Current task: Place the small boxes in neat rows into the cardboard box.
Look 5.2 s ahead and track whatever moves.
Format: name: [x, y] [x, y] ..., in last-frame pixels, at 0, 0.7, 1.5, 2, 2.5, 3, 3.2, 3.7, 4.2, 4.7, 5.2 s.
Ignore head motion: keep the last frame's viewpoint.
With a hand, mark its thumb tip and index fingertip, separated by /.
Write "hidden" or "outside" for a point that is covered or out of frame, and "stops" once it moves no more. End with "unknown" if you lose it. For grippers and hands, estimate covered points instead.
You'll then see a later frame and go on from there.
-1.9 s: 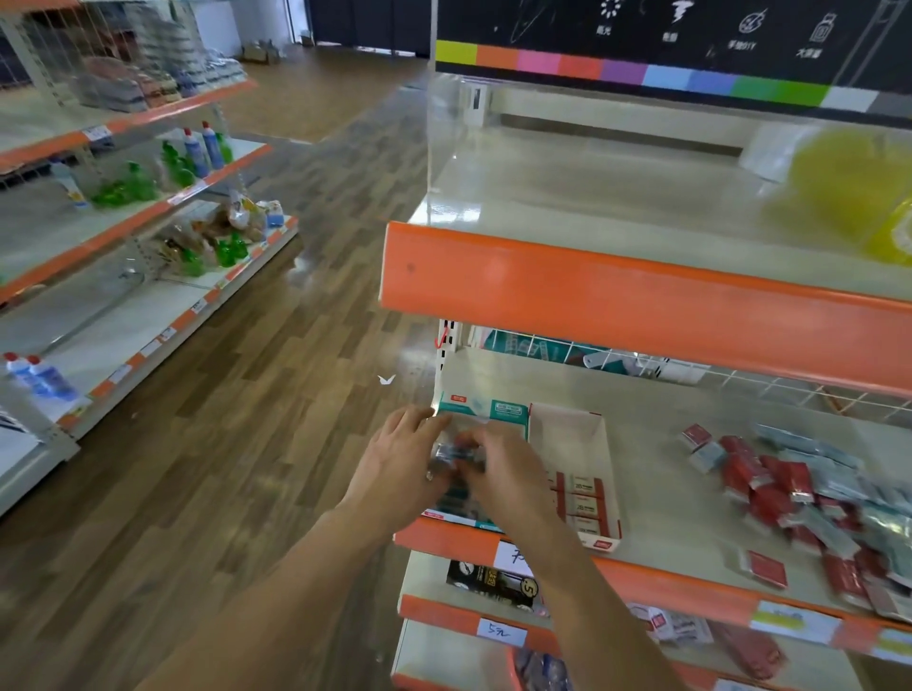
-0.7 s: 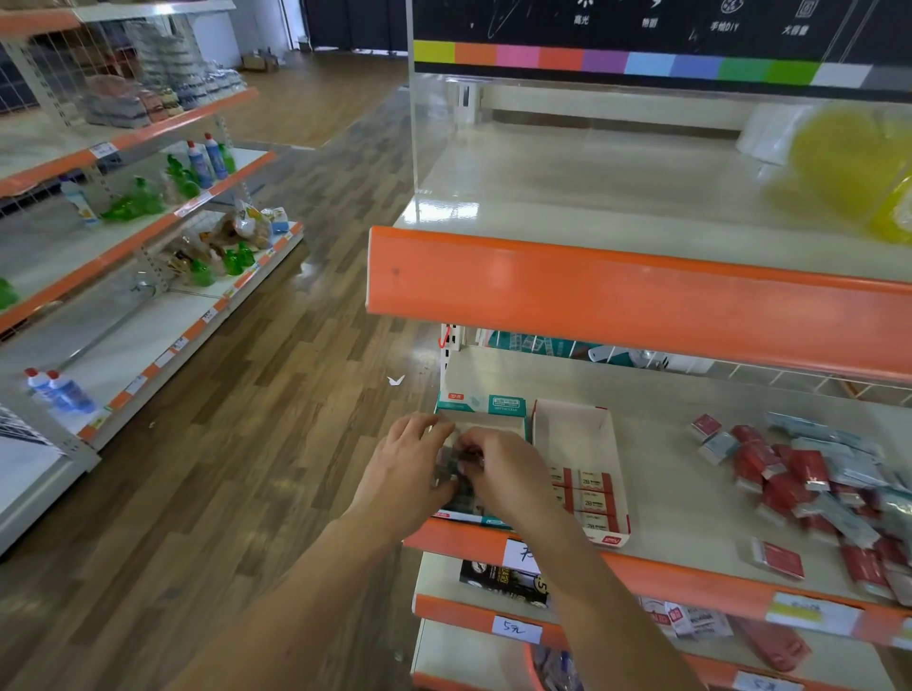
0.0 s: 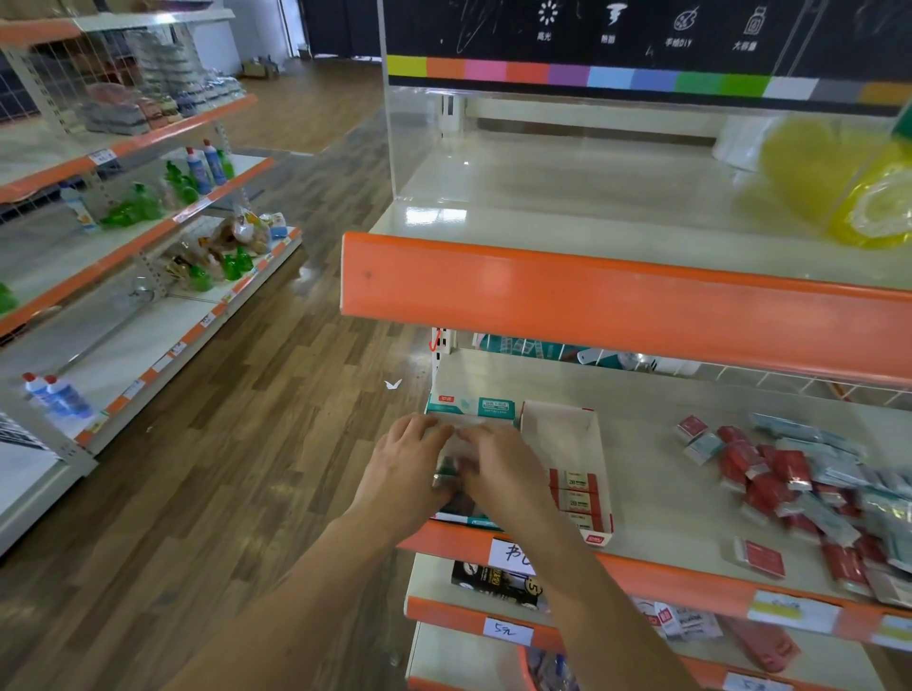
small red and white box: [760, 557] [760, 557] [772, 555] [750, 546] [745, 536] [732, 531] [730, 531] [744, 521] [696, 479] [632, 464] [590, 457]
left hand: [454, 476]/[456, 424] [581, 493]/[584, 447] [710, 527]/[716, 489] [707, 527]/[710, 506] [722, 539]/[711, 514] [720, 532]/[706, 509] [721, 532]/[703, 508] [712, 522]/[706, 488] [646, 484]/[634, 448] [580, 479]/[576, 438] [568, 474]/[570, 440]
right hand: [458, 449]/[455, 417] [612, 478]/[607, 454] [738, 555]/[734, 515] [742, 561]/[740, 535] [758, 527]/[758, 523] [744, 545]/[742, 523] [736, 551]/[736, 518] [742, 536]/[751, 499] [691, 490]/[699, 459] [625, 474]/[630, 449] [587, 461]/[591, 446]

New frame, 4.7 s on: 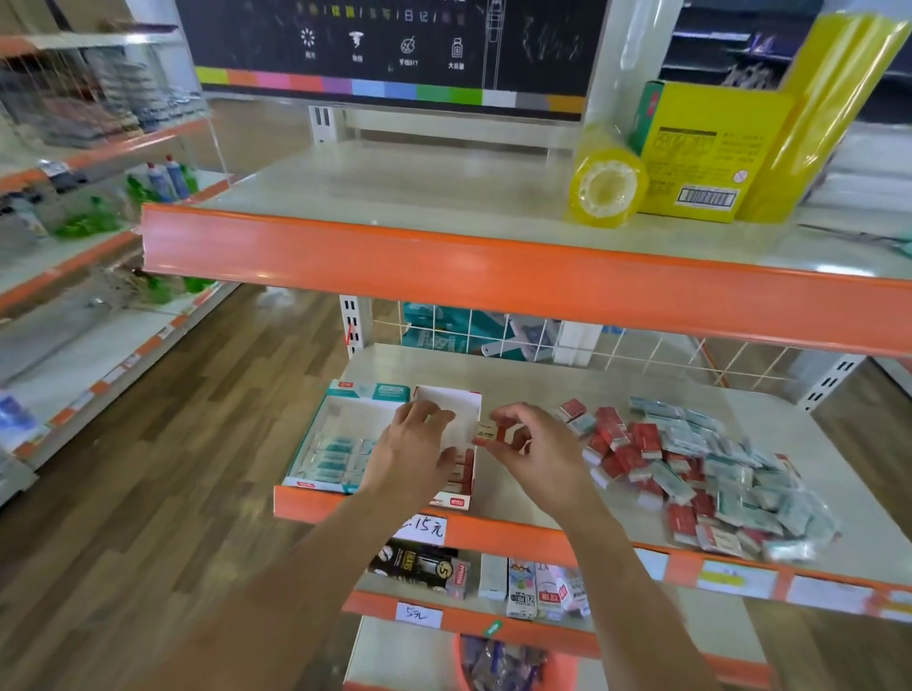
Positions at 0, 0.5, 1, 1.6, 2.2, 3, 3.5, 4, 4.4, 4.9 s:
small red and white box: [489, 432] [461, 430] [457, 430] [456, 435] stops
small red and white box: [610, 469] [610, 469] [610, 469] [610, 469] [610, 469] [610, 469] [598, 458] [588, 482] [577, 482] [578, 480]
left hand: [448, 449]/[449, 413] [441, 445]/[446, 415] [442, 432]/[448, 415] [440, 434]/[452, 423] [450, 437]/[459, 414] [538, 471]/[549, 447] [555, 488]/[565, 475] [569, 496]/[569, 468] [561, 476]/[557, 469] [560, 479]/[562, 460]
right hand: [482, 440]/[490, 419] [458, 433]/[464, 420] [463, 431]/[454, 423] [459, 434]/[448, 433] [479, 426]/[471, 418] [583, 477]/[582, 453] [612, 487]/[600, 470] [571, 486]/[577, 480] [583, 498]/[579, 467] [577, 494]/[581, 467]

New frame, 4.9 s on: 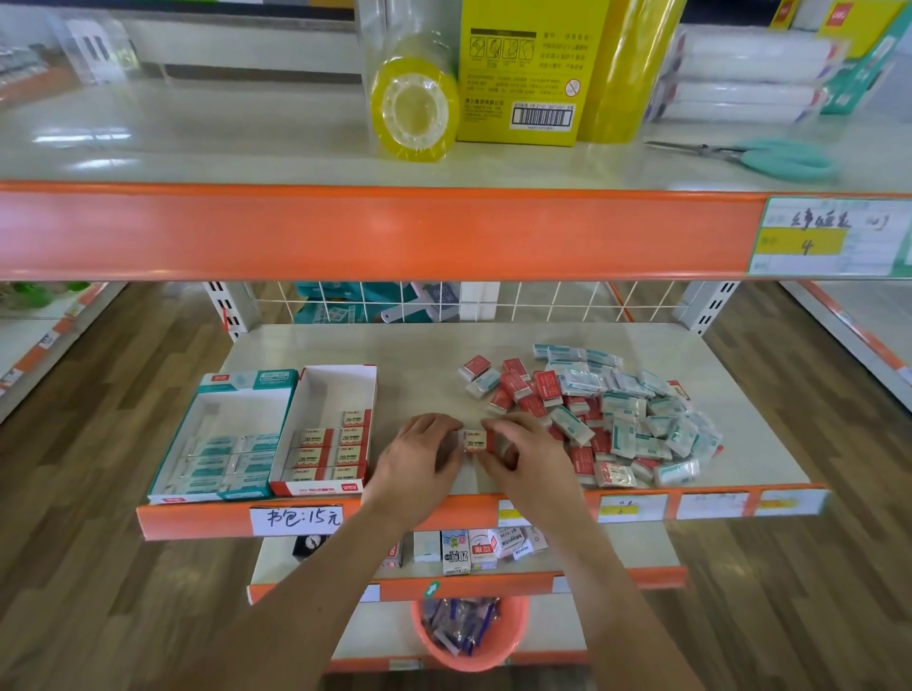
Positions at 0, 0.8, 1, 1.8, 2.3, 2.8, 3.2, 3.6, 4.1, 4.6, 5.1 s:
small red and white box: [479, 440] [476, 443] [477, 442] [400, 412] [344, 402] [315, 408] [306, 419] [309, 433] [312, 429] [315, 426] [318, 422]
left hand: [459, 443]/[462, 423] [461, 450]/[460, 416] [458, 448]/[461, 411] [357, 425]/[358, 396] [319, 424]/[316, 391] [301, 433]/[296, 386] [296, 432]/[295, 383] [301, 445]/[298, 389] [311, 423]/[305, 371] [398, 434]/[395, 385] [449, 447]/[453, 405]
right hand: [480, 454]/[483, 426] [478, 454]/[478, 420] [477, 453]/[478, 419] [398, 419]/[405, 388] [348, 413]/[347, 386] [319, 416]/[311, 398] [322, 415]/[305, 407] [327, 419]/[307, 422] [350, 398]/[329, 388] [439, 421]/[421, 404] [493, 434]/[481, 413]

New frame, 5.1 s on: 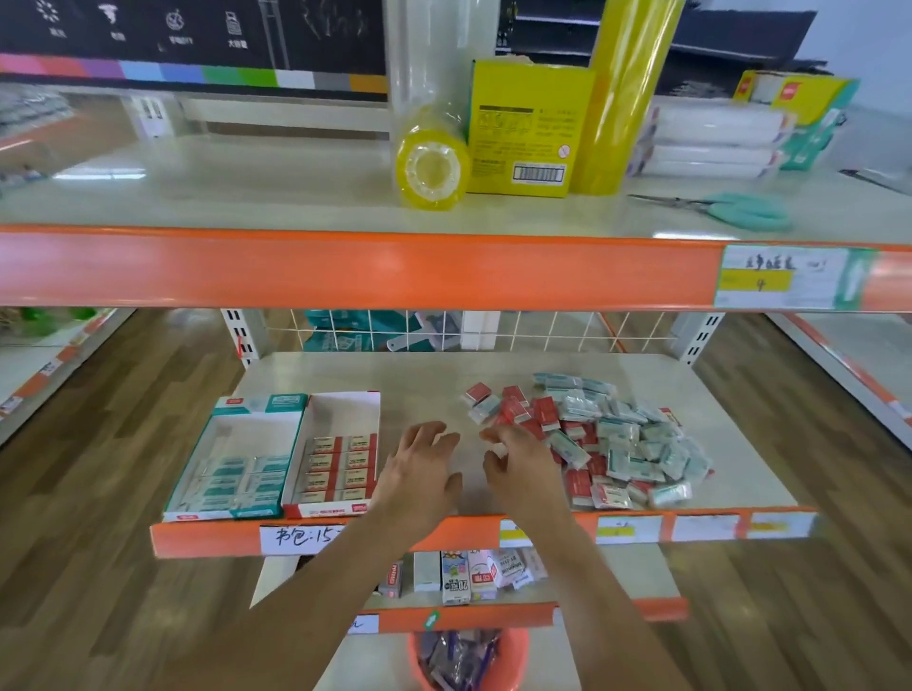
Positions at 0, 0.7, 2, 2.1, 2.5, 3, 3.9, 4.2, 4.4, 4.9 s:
small red and white box: [499, 423] [481, 447] [473, 462] [473, 462] [477, 456] [478, 456] [404, 415] [372, 415] [360, 418] [356, 425]
left hand: [452, 469]/[456, 429] [467, 470]/[466, 435] [458, 451]/[457, 451] [459, 452]/[457, 451] [455, 454]/[459, 445] [456, 456]/[454, 448] [360, 442]/[358, 416] [333, 438]/[333, 408] [326, 433]/[329, 402] [331, 423]/[338, 392]
right hand: [495, 457]/[483, 437] [486, 463]/[480, 424] [481, 450]/[481, 450] [484, 450]/[481, 447] [488, 466]/[480, 442] [477, 466]/[480, 441] [393, 427]/[404, 403] [366, 422]/[373, 406] [349, 424]/[356, 414] [361, 425]/[348, 422]

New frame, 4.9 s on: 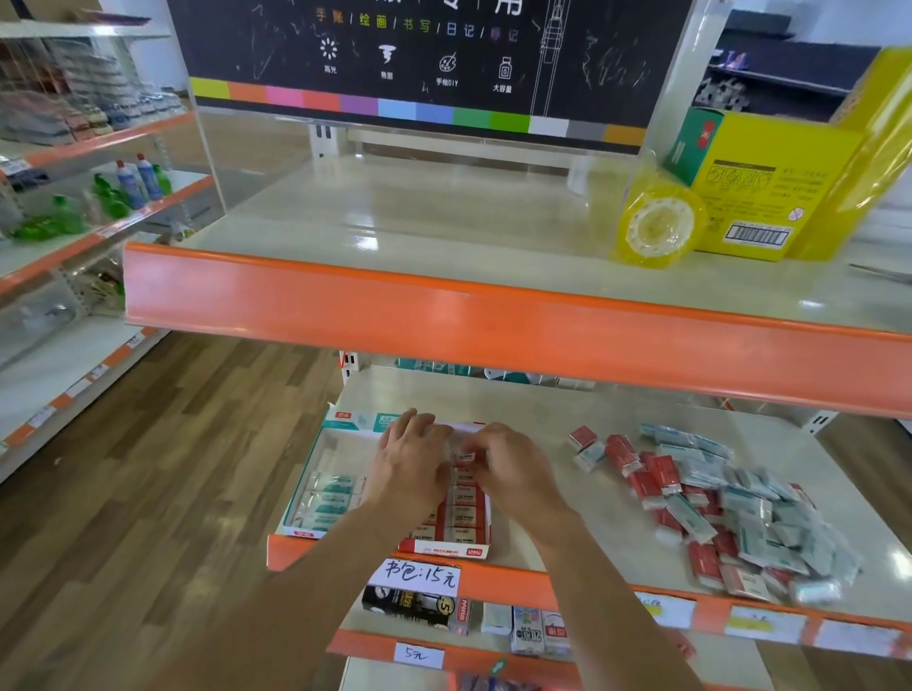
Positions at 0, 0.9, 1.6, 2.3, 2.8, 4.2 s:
small teal and white box: [590, 456] [590, 456] [590, 456] [591, 456] [570, 497] [574, 506]
left hand: [445, 454]/[452, 421] [467, 479]/[473, 447] [564, 516]/[569, 482] [578, 516]/[573, 499] [569, 520]/[563, 485] [560, 510]/[565, 485]
right hand: [471, 459]/[457, 454] [499, 459]/[489, 446] [591, 510]/[586, 489] [587, 499]/[594, 456] [582, 524]/[576, 508] [591, 517]/[581, 481]

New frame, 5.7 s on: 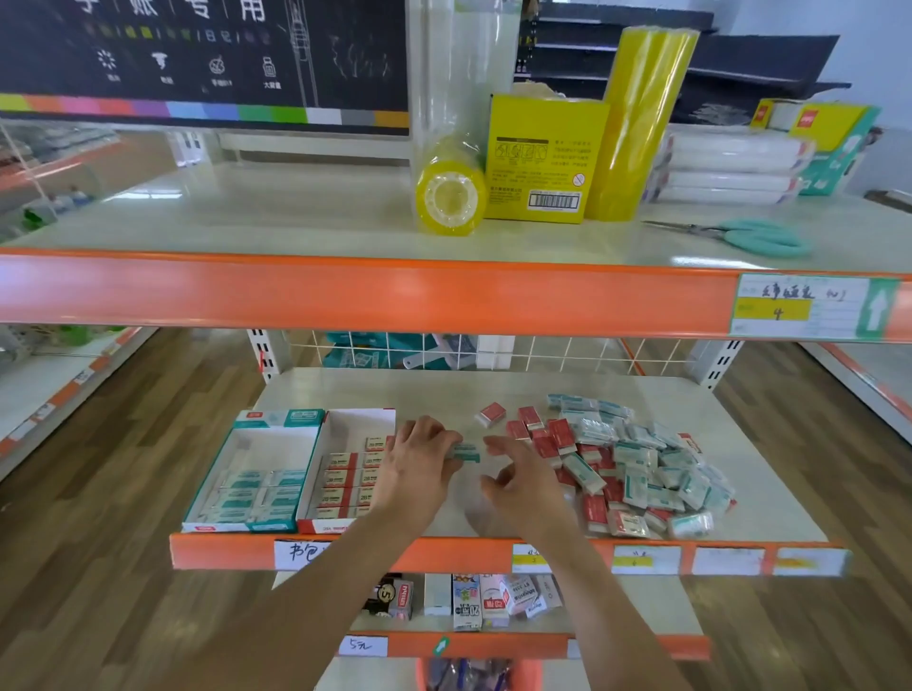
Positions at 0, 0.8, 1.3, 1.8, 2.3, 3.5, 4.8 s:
small teal and white box: [465, 453] [352, 447] [280, 448] [283, 440] [290, 452] [297, 460] [297, 460]
small red and white box: [517, 430] [517, 430] [517, 430] [517, 430] [517, 430] [517, 430] [485, 463]
left hand: [455, 456]/[455, 443] [349, 447]/[353, 427] [274, 446]/[281, 424] [288, 446]/[297, 432] [290, 457]/[302, 437] [460, 471]/[471, 454] [470, 490]/[472, 468]
right hand: [486, 479]/[485, 439] [377, 462]/[388, 432] [316, 453]/[322, 428] [336, 444]/[333, 422] [337, 445]/[333, 429] [493, 477]/[493, 452] [484, 467]/[483, 439]

